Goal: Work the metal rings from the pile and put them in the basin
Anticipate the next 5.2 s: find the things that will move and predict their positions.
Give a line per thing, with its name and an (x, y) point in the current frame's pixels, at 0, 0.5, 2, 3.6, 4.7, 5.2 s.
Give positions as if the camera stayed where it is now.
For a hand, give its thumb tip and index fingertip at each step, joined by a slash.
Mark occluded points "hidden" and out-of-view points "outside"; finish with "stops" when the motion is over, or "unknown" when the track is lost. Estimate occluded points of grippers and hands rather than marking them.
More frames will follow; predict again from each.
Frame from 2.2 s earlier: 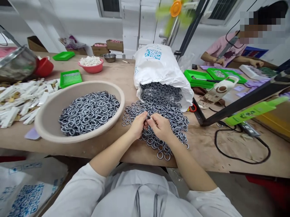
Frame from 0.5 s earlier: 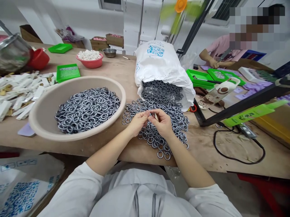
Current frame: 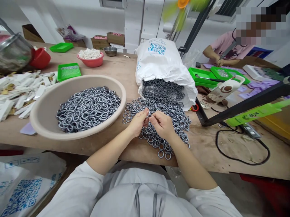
small white-handled trimming tool: hidden hidden (158, 113) (166, 111) (161, 112) (157, 117)
left hand: (149, 107)/(146, 118) (151, 108)/(147, 117) (157, 113)/(152, 119) unknown
right hand: (150, 116)/(152, 122) (150, 118)/(152, 124) (154, 114)/(151, 113) (162, 112)/(165, 111) (155, 111)/(153, 110) (151, 115)/(153, 119)

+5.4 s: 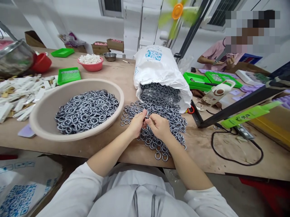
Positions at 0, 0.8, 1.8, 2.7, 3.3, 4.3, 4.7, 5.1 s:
small white-handled trimming tool: (151, 120) (152, 117) (156, 117) (154, 116) (153, 114) (153, 113) (154, 107) (160, 109)
small bunch of gray metal rings: (147, 116) (147, 119) (150, 117) (142, 111) (146, 115) (147, 119) (144, 116) (143, 119)
left hand: (148, 108)/(145, 119) (150, 112)/(147, 122) (151, 113)/(147, 119) (144, 106)/(143, 114) (147, 108)/(145, 117) (152, 113)/(148, 121) (145, 112)/(147, 110) (145, 110)/(146, 115)
right hand: (146, 118)/(149, 124) (149, 113)/(152, 116) (147, 114)/(152, 119) unknown

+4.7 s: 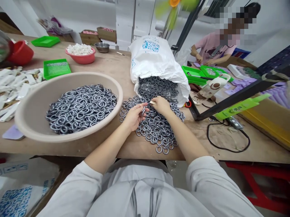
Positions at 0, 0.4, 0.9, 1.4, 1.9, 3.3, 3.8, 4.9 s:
small white-handled trimming tool: (152, 102) (160, 104) (155, 109) hidden hidden (166, 106) (166, 105) (160, 109)
small bunch of gray metal rings: (144, 112) (143, 114) (150, 112) (149, 114) (149, 115) hidden hidden hidden
left hand: (145, 107)/(147, 105) (145, 105)/(146, 110) (154, 108)/(150, 115) (151, 105)/(148, 117) (154, 107)/(149, 118) unknown
right hand: (152, 104)/(151, 103) (154, 104)/(154, 104) (150, 110)/(147, 110) (154, 109)/(152, 115) (158, 106)/(159, 115) (162, 106)/(164, 107) (162, 105)/(162, 110) (154, 108)/(151, 107)

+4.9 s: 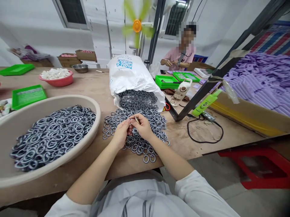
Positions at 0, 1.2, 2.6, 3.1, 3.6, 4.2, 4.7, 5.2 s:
small white-handled trimming tool: (137, 120) (135, 122) hidden (134, 117) (134, 118) (133, 120) (130, 111) (134, 115)
left hand: (132, 119)/(131, 125) (133, 121)/(132, 128) (127, 117)/(126, 127) (130, 119)/(130, 128) (126, 116)/(127, 126) (129, 118)/(130, 127) (132, 122)/(135, 121) (131, 121)/(131, 122)
right hand: (130, 120)/(130, 119) (130, 122)/(131, 122) (129, 118)/(137, 124) (128, 119)/(132, 122) (127, 123)/(134, 128) (128, 121)/(131, 121) (129, 113)/(130, 114) (133, 117)/(133, 120)

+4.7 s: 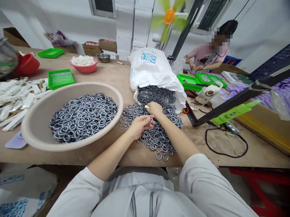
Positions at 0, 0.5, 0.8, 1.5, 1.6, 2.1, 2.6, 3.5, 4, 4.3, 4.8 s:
small white-handled trimming tool: (147, 107) (153, 111) (159, 116) (156, 120) (156, 119) (156, 118) hidden hidden (149, 112) (155, 111) (154, 116)
small bunch of gray metal rings: (149, 121) (150, 119) (151, 119) (150, 119) (151, 118) (151, 118) (150, 120) (149, 120) (144, 116) (140, 119) (148, 119)
left hand: (153, 118)/(154, 118) (151, 116)/(150, 117) (154, 116)/(150, 121) (155, 116)/(149, 122) (155, 116)/(149, 122) (155, 116)/(148, 123) (153, 114)/(148, 124) (151, 113)/(145, 122) (145, 111)/(146, 112) (139, 111)/(143, 113) (151, 114)/(149, 120)
right hand: (146, 108)/(147, 109) (155, 113)/(152, 116) (154, 115)/(153, 119) (150, 121)/(149, 116) (150, 122)/(149, 116) (150, 120)/(150, 118) (154, 115)/(153, 119) (148, 121)/(151, 128) (147, 114)/(149, 112) (149, 111)/(151, 116) (150, 116)/(150, 117)

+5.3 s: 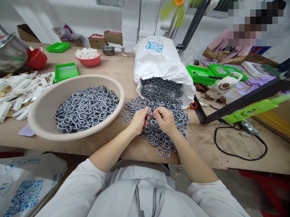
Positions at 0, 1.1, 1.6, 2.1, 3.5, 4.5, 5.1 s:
small white-handled trimming tool: hidden (151, 113) (158, 111) hidden (158, 110) (159, 112) (152, 115)
small bunch of gray metal rings: (149, 114) (139, 109) (149, 114) (148, 113) (150, 113) (147, 115) (150, 115)
left hand: (152, 105)/(149, 115) (139, 103)/(141, 101) (151, 106)/(150, 113) (151, 106)/(149, 115) (152, 110)/(150, 114) (151, 105)/(148, 114) (153, 107)/(149, 116)
right hand: (153, 111)/(153, 115) (148, 114)/(150, 115) (151, 110)/(153, 113) (154, 109)/(154, 116) (152, 109)/(153, 113) (155, 112)/(158, 118) (151, 115)/(152, 120)

